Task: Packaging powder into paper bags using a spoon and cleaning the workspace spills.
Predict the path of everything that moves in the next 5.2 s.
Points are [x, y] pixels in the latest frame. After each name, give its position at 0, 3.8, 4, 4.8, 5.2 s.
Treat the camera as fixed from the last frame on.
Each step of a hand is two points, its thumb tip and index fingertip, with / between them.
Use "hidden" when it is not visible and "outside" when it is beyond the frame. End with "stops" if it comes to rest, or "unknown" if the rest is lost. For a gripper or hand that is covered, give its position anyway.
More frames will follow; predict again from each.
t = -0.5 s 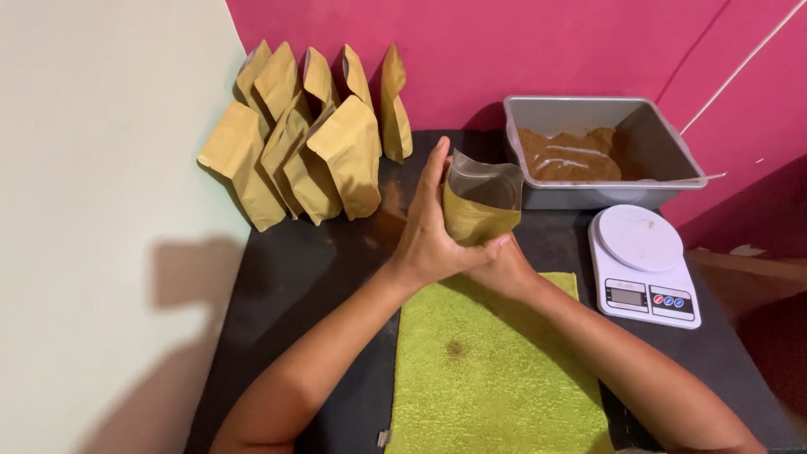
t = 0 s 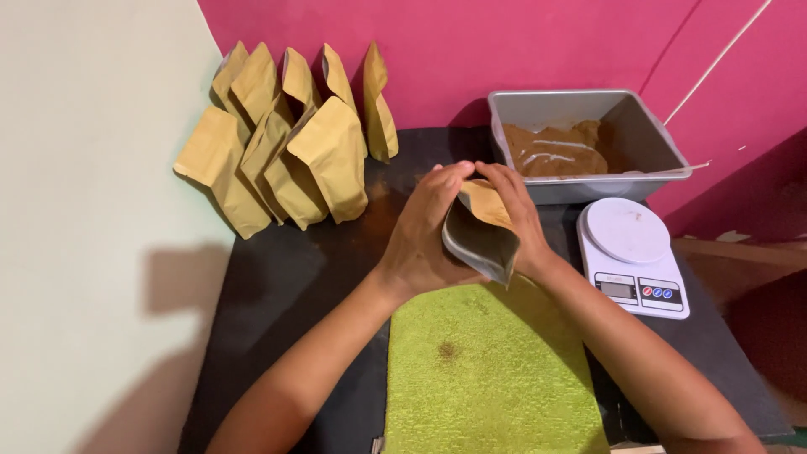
left hand: [507, 273]/[460, 175] [381, 265]/[384, 246] [393, 253]/[396, 235] [406, 185]/[396, 159] [395, 149]/[376, 150]

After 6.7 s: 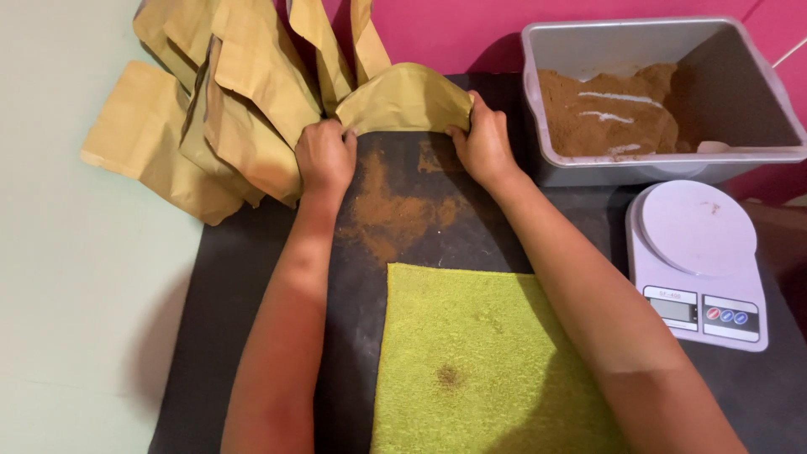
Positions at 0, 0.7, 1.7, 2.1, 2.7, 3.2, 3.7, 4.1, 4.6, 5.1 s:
flat kraft paper pouch: [403, 101] [402, 107] [413, 107] [402, 121] [397, 122] [384, 127] [355, 134] [347, 149] [331, 139] [320, 142]
filled kraft paper pouch: [256, 141] [256, 141] [256, 141] [256, 141] [256, 141] [230, 149] [245, 155] [263, 157] stops
left hand: [354, 136]/[341, 145] [356, 140]/[340, 147] [355, 147]/[343, 149] [347, 157]/[331, 159] [341, 157]/[327, 160] [326, 156]/[317, 163] [303, 181]/[297, 189] [305, 218]/[296, 227] [279, 213]/[281, 215] [273, 220]/[269, 232]
right hand: [447, 129]/[459, 104] [444, 131]/[457, 105] [457, 127]/[466, 114] [451, 145]/[461, 128] [445, 144]/[456, 129] [429, 148]/[444, 135] [404, 154]/[415, 144] [387, 157]/[399, 143] [370, 149]/[384, 134] [358, 154]/[367, 135]

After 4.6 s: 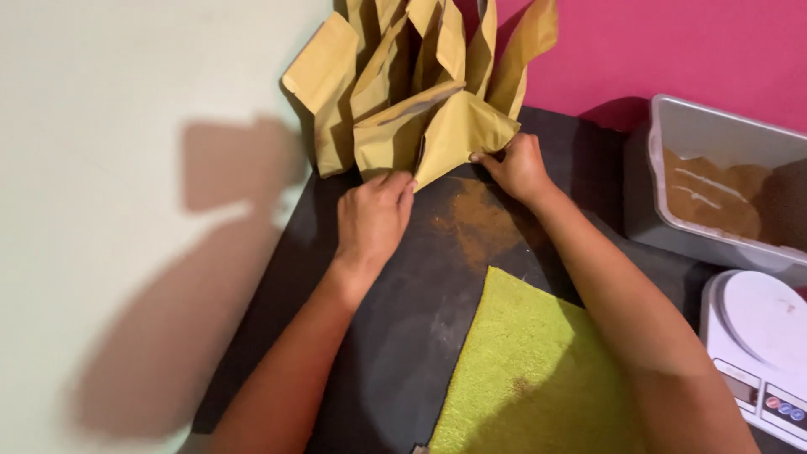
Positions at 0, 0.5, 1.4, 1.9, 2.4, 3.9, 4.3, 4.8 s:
flat kraft paper pouch: [462, 135] [454, 134] [438, 136] [430, 143] [410, 160] [366, 183] [387, 203] [385, 225]
left hand: [410, 184]/[409, 187] [403, 189]/[394, 199] [377, 208]/[384, 205] [371, 217]/[378, 211] [335, 212]/[341, 220] [325, 215]/[309, 231] [320, 223]/[324, 239] [332, 253]/[315, 267]
right hand: [478, 156]/[494, 146] [469, 156]/[481, 142] [433, 154]/[445, 131] [430, 169]/[438, 135] [428, 170]/[430, 151] [380, 195]/[383, 186] [403, 210]/[404, 199] [400, 230]/[403, 223]

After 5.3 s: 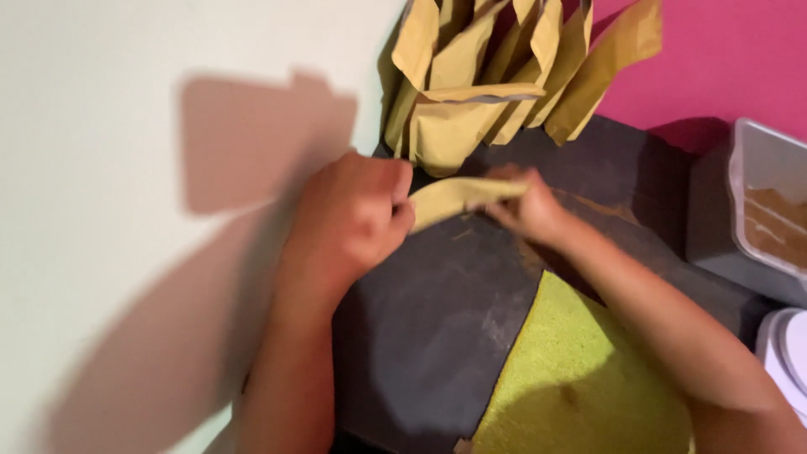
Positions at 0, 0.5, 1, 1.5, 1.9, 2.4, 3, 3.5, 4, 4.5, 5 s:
flat kraft paper pouch: [456, 197] [455, 208] [462, 191] [473, 190] [471, 181] [490, 151] [497, 162] [476, 158] [467, 160] [514, 163] [493, 160]
left hand: [406, 195]/[378, 213] [415, 199]/[391, 206] [419, 167]/[399, 174] [435, 164]/[414, 163] [430, 181]/[422, 166] [434, 164]/[421, 150] [437, 175]/[417, 192] [418, 174]/[401, 182] [410, 183]/[389, 181] [447, 186]/[435, 194] [430, 181]/[414, 192]
right hand: [471, 206]/[473, 190] [483, 215]/[489, 205] [480, 219]/[488, 197] [496, 217]/[508, 206] [502, 218]/[511, 207] [528, 176]/[538, 164] [528, 180]/[540, 178] [515, 178]/[525, 174] [508, 183]/[519, 179] [544, 183]/[558, 181] [527, 190]/[542, 188]

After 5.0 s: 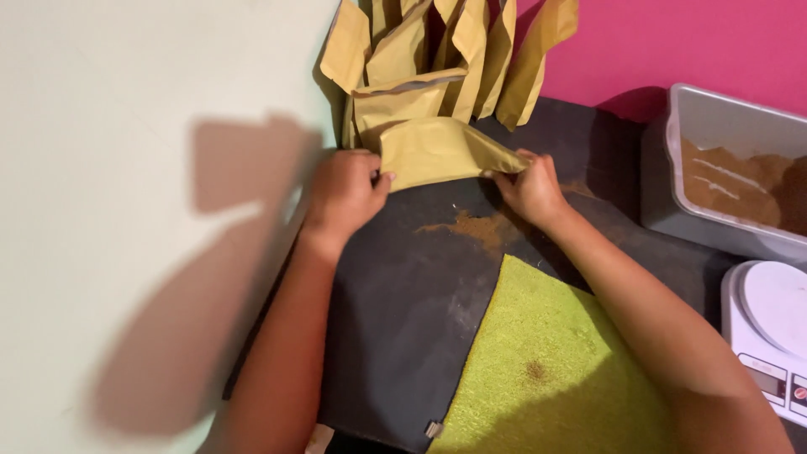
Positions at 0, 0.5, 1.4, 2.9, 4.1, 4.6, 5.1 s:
flat kraft paper pouch: [445, 151] [470, 150] [482, 153] [488, 183] [512, 198] [477, 204] [620, 181]
left hand: [384, 176]/[370, 188] [408, 172]/[396, 178] [422, 184]/[412, 194] [585, 440]/[593, 346] outside outside [595, 453]/outside
right hand: [486, 177]/[500, 173] [508, 174]/[526, 172] [514, 174]/[530, 171] [550, 202]/[540, 199] [563, 224]/[556, 213] [539, 243]/[524, 230] [646, 232]/[656, 241]

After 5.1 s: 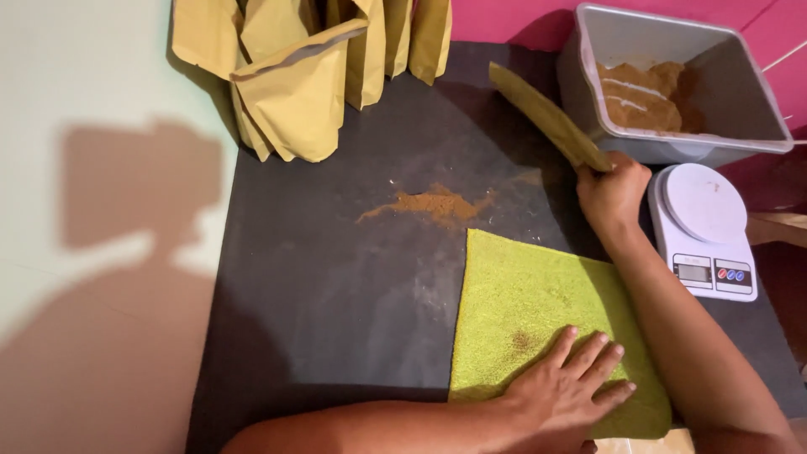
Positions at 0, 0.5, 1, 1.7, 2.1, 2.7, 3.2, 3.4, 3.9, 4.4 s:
flat kraft paper pouch: [549, 117] [549, 110] [491, 105] [491, 55] [497, 66] [468, 121] [452, 143] [507, 119] [466, 150] [459, 172]
left hand: [580, 385]/[630, 382] [563, 381]/[628, 380] [593, 451]/[629, 385] [594, 430]/[629, 386] [605, 408]/[630, 387] [605, 406]/[627, 386] [599, 421]/[625, 388] [599, 421]/[624, 391] [592, 407]/[624, 387] [576, 393]/[619, 385]
right hand: [581, 163]/[591, 169] [578, 157]/[594, 171] [552, 144]/[533, 127] [546, 91]/[548, 98] [532, 114]/[552, 99] [512, 139]/[511, 140] [505, 163]/[502, 168] [549, 145]/[542, 142] [526, 169]/[511, 171] [508, 193]/[511, 196]

